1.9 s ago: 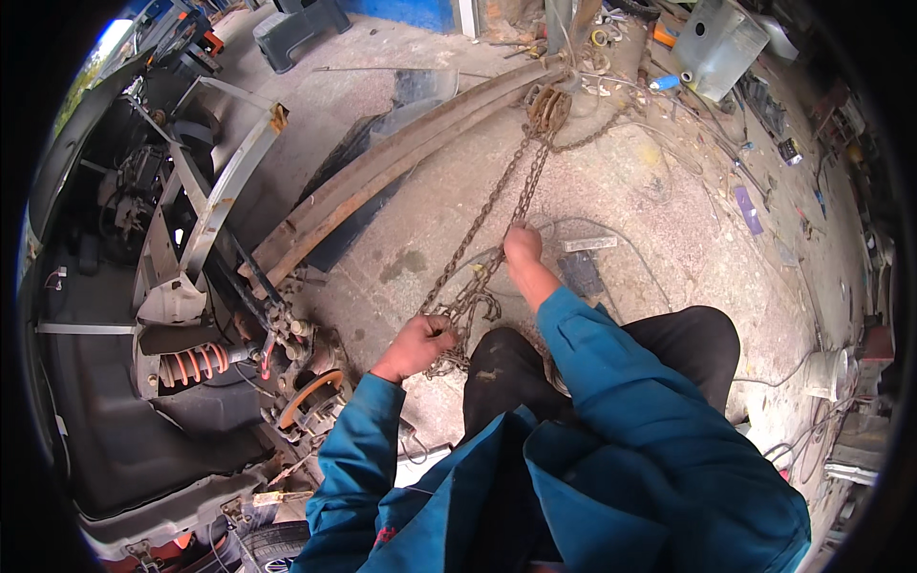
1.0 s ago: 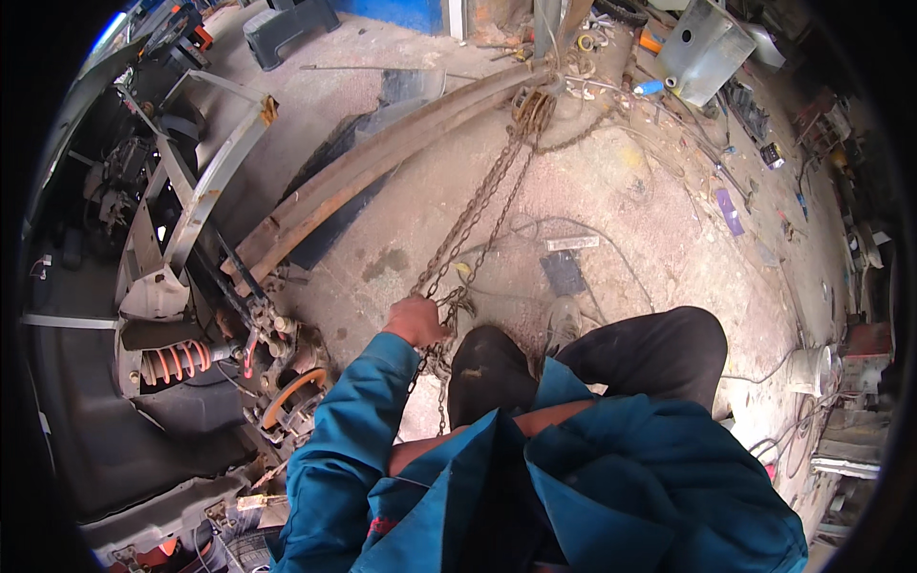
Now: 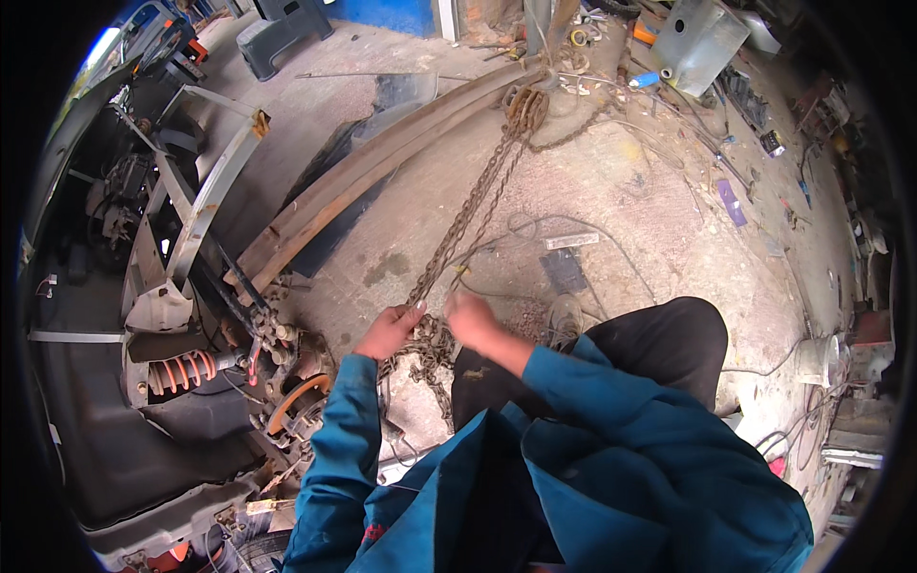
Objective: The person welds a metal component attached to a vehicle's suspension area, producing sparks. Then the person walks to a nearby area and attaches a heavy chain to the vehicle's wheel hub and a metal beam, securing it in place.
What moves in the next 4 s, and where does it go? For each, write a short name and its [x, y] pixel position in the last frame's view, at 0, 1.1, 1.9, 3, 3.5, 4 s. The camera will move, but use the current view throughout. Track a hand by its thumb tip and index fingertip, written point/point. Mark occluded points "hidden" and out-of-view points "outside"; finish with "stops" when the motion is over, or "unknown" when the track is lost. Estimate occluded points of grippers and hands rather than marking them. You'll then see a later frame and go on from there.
rusty metal chain with pulley block: [447, 251] [448, 242] [454, 241] [466, 243] [458, 247] [450, 238]
left hand: [422, 309]/[424, 329] [440, 301]/[439, 313] [447, 325]/[432, 332] [460, 299]/[446, 314] [446, 308]/[431, 327] [442, 304]/[434, 325]
right hand: [448, 299]/[451, 308] [471, 257]/[472, 267] [482, 261]/[470, 268] [480, 258]/[474, 260] [488, 228]/[477, 237] [486, 230]/[481, 242]

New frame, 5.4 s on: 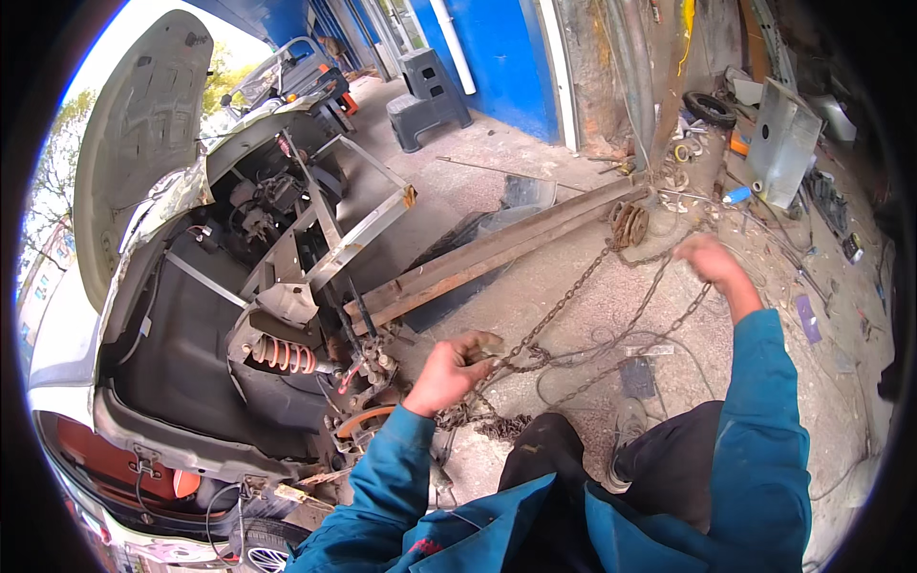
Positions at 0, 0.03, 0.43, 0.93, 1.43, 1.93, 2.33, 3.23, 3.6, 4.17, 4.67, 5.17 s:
rusty metal chain with pulley block: [542, 332] [539, 333] [577, 306] [612, 228] [600, 241] [586, 256] [575, 274] [559, 297] [538, 326] [531, 342] [544, 348] [549, 342]
left hand: [497, 363]/[501, 344] [488, 363]/[492, 344] [363, 346]/[353, 350] [189, 338]/[212, 362] [239, 347]/[259, 377] [253, 358]/[272, 389] [260, 369]/[279, 398] [278, 398]/[282, 424] [324, 489]/[330, 491] [427, 470]/[431, 469] [502, 409]/[506, 395] [521, 363]/[529, 391]
right hand: [668, 256]/[670, 264] [679, 245]/[680, 254] [713, 192]/[715, 203] [694, 163]/[691, 168] [675, 175]/[670, 177] [657, 202]/[654, 203] [654, 236]/[653, 237] [626, 274]/[630, 271] [609, 297]/[612, 301] [578, 327]/[582, 333] [512, 383]/[527, 385] [471, 444]/[479, 431]

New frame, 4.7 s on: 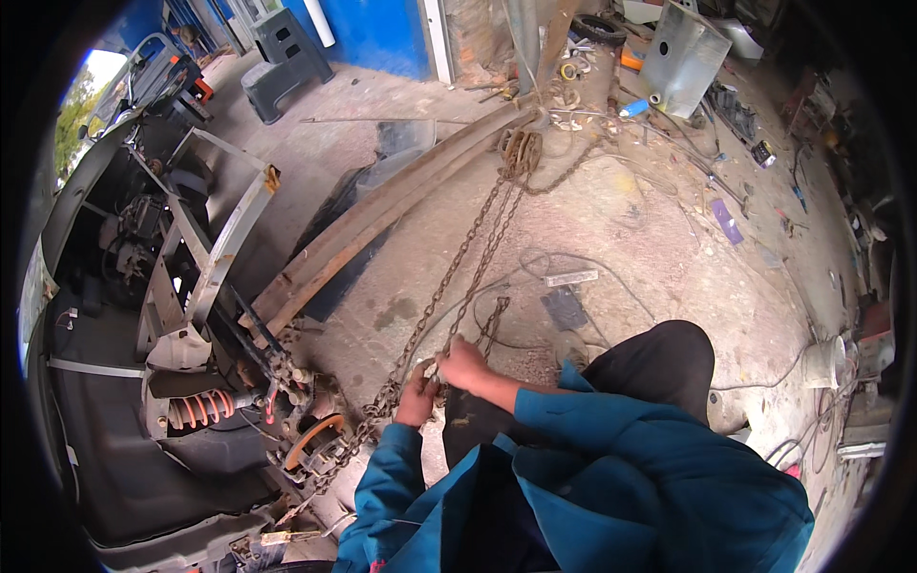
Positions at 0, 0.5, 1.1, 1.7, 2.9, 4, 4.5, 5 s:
rusty metal chain with pulley block: [461, 304] [467, 301] [479, 306] [454, 300] [450, 299] [458, 306] [441, 285] [455, 289]
left hand: [437, 380]/[435, 363] [443, 329]/[459, 353] [464, 382]/[458, 393] [433, 355]/[432, 375] [429, 365]/[430, 381] [450, 369]/[442, 377] [432, 334]/[429, 343] [452, 334]/[444, 350]
right hand: [439, 352]/[455, 348] [423, 437]/[425, 419] [487, 311]/[481, 318] [452, 344]/[459, 349] [468, 317]/[470, 328] [472, 288]/[465, 301] [450, 341]/[458, 346] [412, 416]/[420, 413]

